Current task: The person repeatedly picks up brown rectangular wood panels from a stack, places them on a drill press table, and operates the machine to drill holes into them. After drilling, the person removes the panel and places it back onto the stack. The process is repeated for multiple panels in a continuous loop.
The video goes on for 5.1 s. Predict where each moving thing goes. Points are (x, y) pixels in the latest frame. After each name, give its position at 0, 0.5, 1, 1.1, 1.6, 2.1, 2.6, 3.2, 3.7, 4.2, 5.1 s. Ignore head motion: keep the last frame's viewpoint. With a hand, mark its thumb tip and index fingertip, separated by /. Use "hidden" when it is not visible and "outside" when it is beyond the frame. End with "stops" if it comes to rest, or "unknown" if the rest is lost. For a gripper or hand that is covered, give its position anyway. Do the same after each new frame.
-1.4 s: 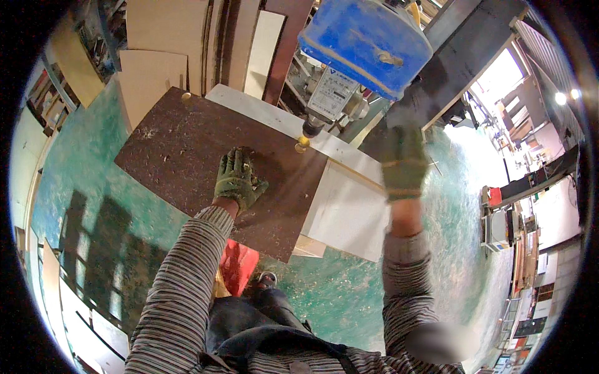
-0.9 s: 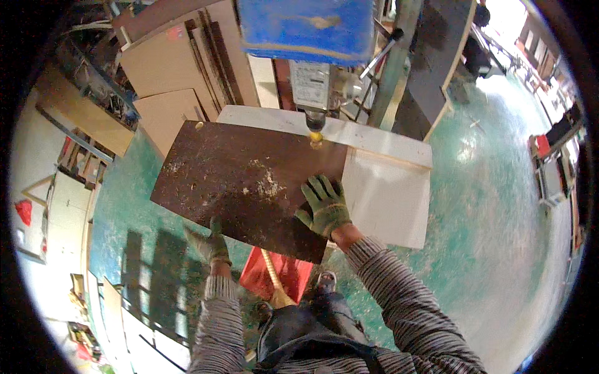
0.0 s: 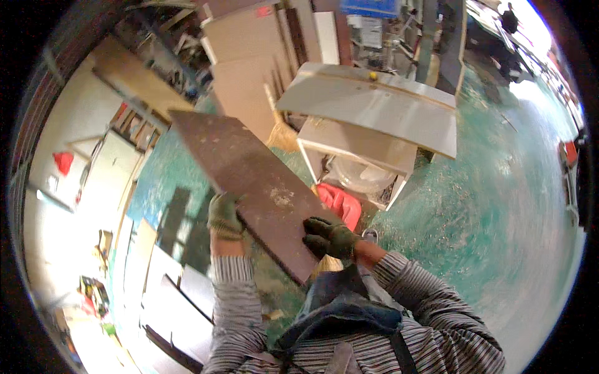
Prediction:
brown wood panel with drilled holes: (257, 187) (249, 277) (223, 336) (214, 350) outside (175, 371) (179, 373) stops
plain brown wood panel: (198, 295) (198, 295) (198, 295) (198, 295) (198, 295) (198, 295) (198, 295) (198, 295) (198, 295) (201, 330) (208, 335)
left hand: (236, 189)/(242, 185) (228, 314)/(228, 310) outside outside outside outside (213, 372)/(208, 370) (212, 370)/(215, 365) outside (213, 363)/(217, 362) (237, 371)/(241, 369)
right hand: (309, 239)/(305, 228) (326, 305)/(317, 297) (289, 336)/(297, 328) (263, 350)/(269, 341) (200, 373)/(208, 368) (195, 371)/(196, 366) (241, 333)/(245, 330) (222, 331)/(227, 322) outside (221, 367)/(215, 360) (241, 336)/(243, 332)

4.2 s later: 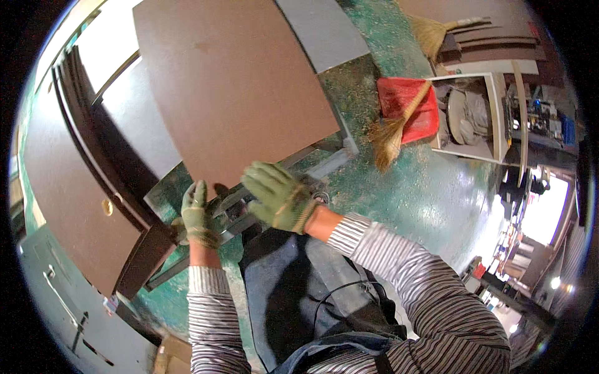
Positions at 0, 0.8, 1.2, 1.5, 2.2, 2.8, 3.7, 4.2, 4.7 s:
plain brown wood panel: (234, 84) (252, 98) (288, 148) (318, 205) (418, 201) (429, 203) hidden hidden hidden
left hand: (199, 182)/(200, 181) (274, 227)/(276, 223) (258, 211)/(257, 194) (300, 273)/(300, 260) (306, 292)/(312, 260) (305, 300)/(312, 259) (132, 205)/(178, 131) (88, 341)/(79, 296) outside
right hand: (253, 205)/(248, 179) (360, 153)/(345, 145) (415, 193)/(408, 188) (442, 162)/(466, 141) (211, 338)/(186, 306) (484, 259)/(485, 244) outside (478, 332)/(478, 291) (354, 360)/(330, 315)

